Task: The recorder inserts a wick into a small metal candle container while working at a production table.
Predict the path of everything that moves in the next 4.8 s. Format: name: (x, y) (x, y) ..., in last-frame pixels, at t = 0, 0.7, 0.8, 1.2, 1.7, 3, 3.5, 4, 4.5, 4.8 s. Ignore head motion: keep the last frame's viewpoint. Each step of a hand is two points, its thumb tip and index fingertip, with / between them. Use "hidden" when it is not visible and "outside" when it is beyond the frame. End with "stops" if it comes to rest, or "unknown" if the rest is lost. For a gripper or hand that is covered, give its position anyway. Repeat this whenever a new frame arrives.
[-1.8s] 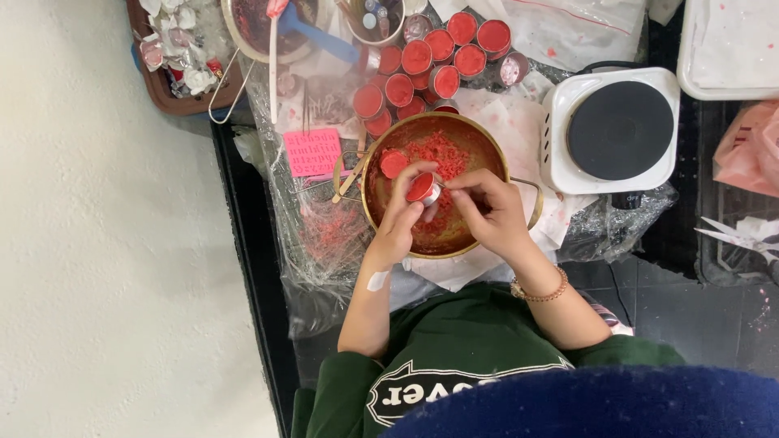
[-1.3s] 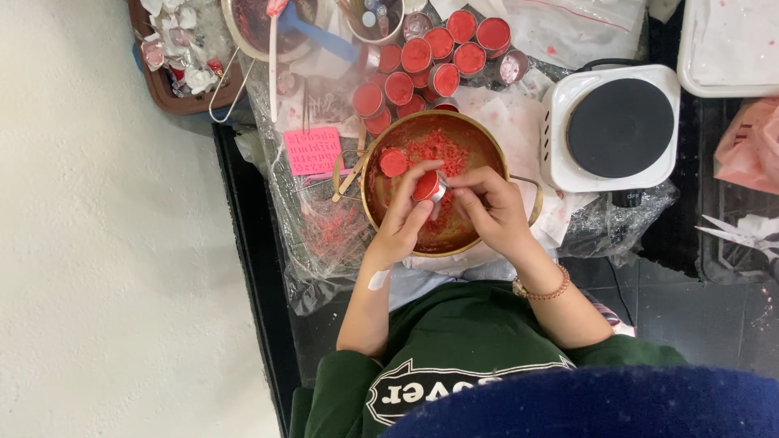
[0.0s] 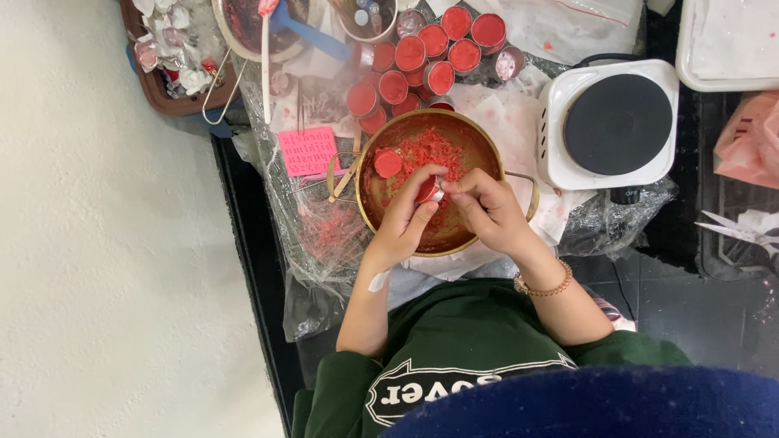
left hand: (438, 203)/(439, 170) (440, 205)/(442, 170) (440, 206)/(444, 171) (441, 204)/(446, 173) (448, 200)/(451, 167) (442, 208)/(430, 157) (442, 212)/(438, 167) stops

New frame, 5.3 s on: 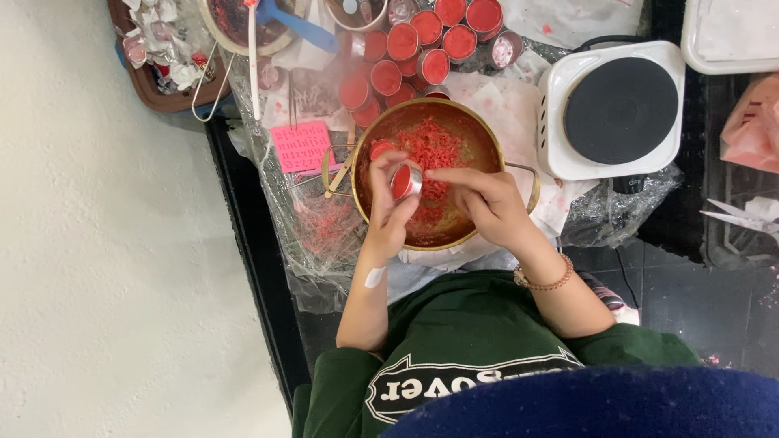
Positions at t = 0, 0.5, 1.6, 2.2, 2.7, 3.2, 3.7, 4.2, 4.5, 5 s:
red tealight candle in metal cup: (405, 181) (405, 174) (423, 185) (427, 190) (427, 187) (427, 183) (430, 175) (427, 180) (430, 186) (434, 183)
left hand: (417, 200)/(406, 157) (402, 184)/(412, 156) (436, 204)/(432, 165) (441, 211)/(430, 170) (441, 206)/(430, 164) (441, 198)/(427, 162) (443, 194)/(432, 151) (447, 192)/(430, 154) (444, 190)/(431, 159) (446, 188)/(432, 160)
right hand: (466, 190)/(435, 174) (453, 183)/(442, 169) (451, 183)/(448, 172) (450, 184)/(445, 177) (453, 181)/(445, 174) (453, 179)/(446, 174) (448, 186)/(441, 182) (454, 176)/(449, 169) (454, 181)/(446, 173) (461, 178)/(455, 170)

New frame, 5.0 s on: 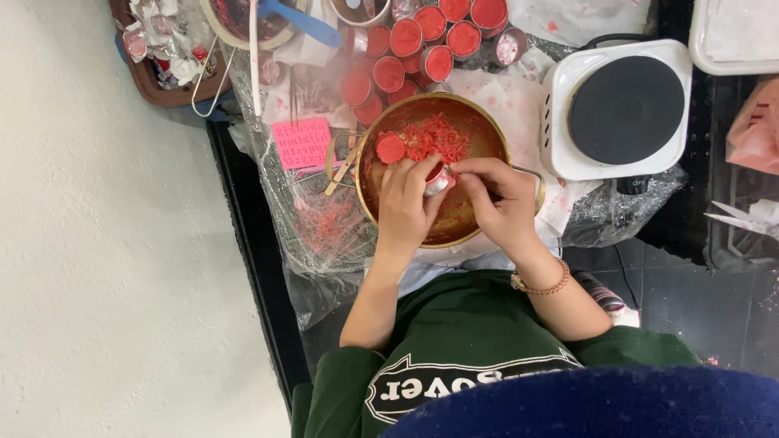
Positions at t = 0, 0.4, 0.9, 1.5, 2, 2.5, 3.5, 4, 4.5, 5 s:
red tealight candle in metal cup: (438, 179) (440, 177) (437, 175) (440, 170) (424, 171) (424, 173) (427, 179) stops
left hand: (450, 185)/(437, 156) (440, 186)/(437, 156) (434, 185)/(436, 152) (443, 181)/(439, 149) (435, 176)/(424, 157) (434, 178)/(423, 161) (434, 187)/(428, 166) (433, 186)/(427, 171) (433, 187)/(425, 172) (436, 190)/(431, 176)

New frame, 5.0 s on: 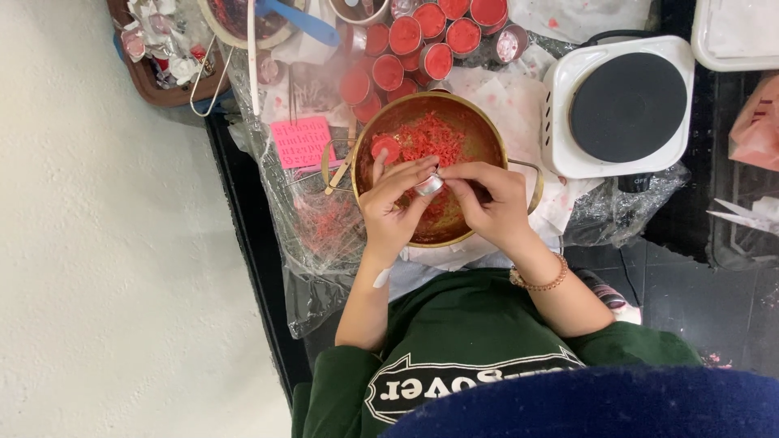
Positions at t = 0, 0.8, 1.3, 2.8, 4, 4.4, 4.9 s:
left hand: (437, 190)/(431, 176) (439, 187)/(430, 167) (434, 183)/(429, 162) (441, 180)/(431, 160) (439, 178)/(432, 164) (437, 178)/(431, 158) (434, 178)/(426, 160)
right hand: (452, 179)/(446, 172) (453, 175)/(450, 168) (454, 180)/(446, 173) (461, 165)/(455, 154) (459, 167)/(452, 158) (455, 172)/(446, 162) (453, 174)/(439, 163)

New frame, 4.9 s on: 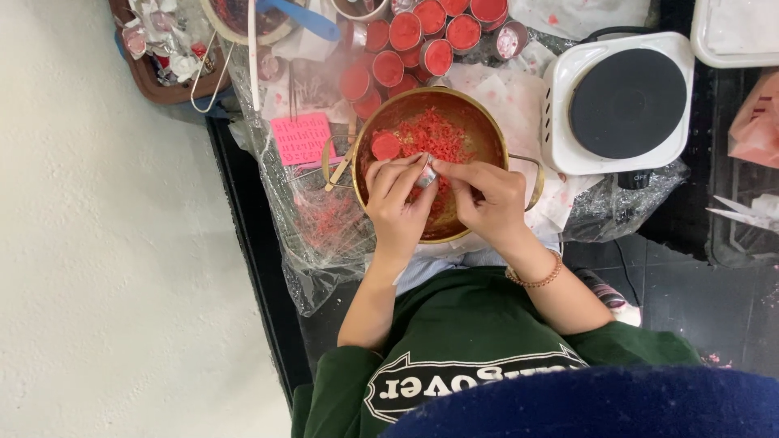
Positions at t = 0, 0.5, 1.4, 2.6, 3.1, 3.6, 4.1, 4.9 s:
red tealight candle in metal cup: (426, 172) (426, 172) (429, 173) (418, 190) (412, 180) (413, 176) (407, 171) (414, 162)
left hand: (433, 177)/(426, 159) (433, 177)/(426, 159) (440, 175)/(428, 155) (425, 197)/(426, 180) (416, 184)/(418, 166) (419, 180)/(423, 163) (407, 175)/(416, 159) (427, 172)/(419, 149)
right hand: (452, 172)/(439, 161) (451, 171)/(441, 163) (458, 169)/(449, 159) (458, 172)/(458, 152) (459, 163)/(461, 155) (462, 163)/(460, 154) (457, 157)/(455, 150) (453, 159)/(447, 150)

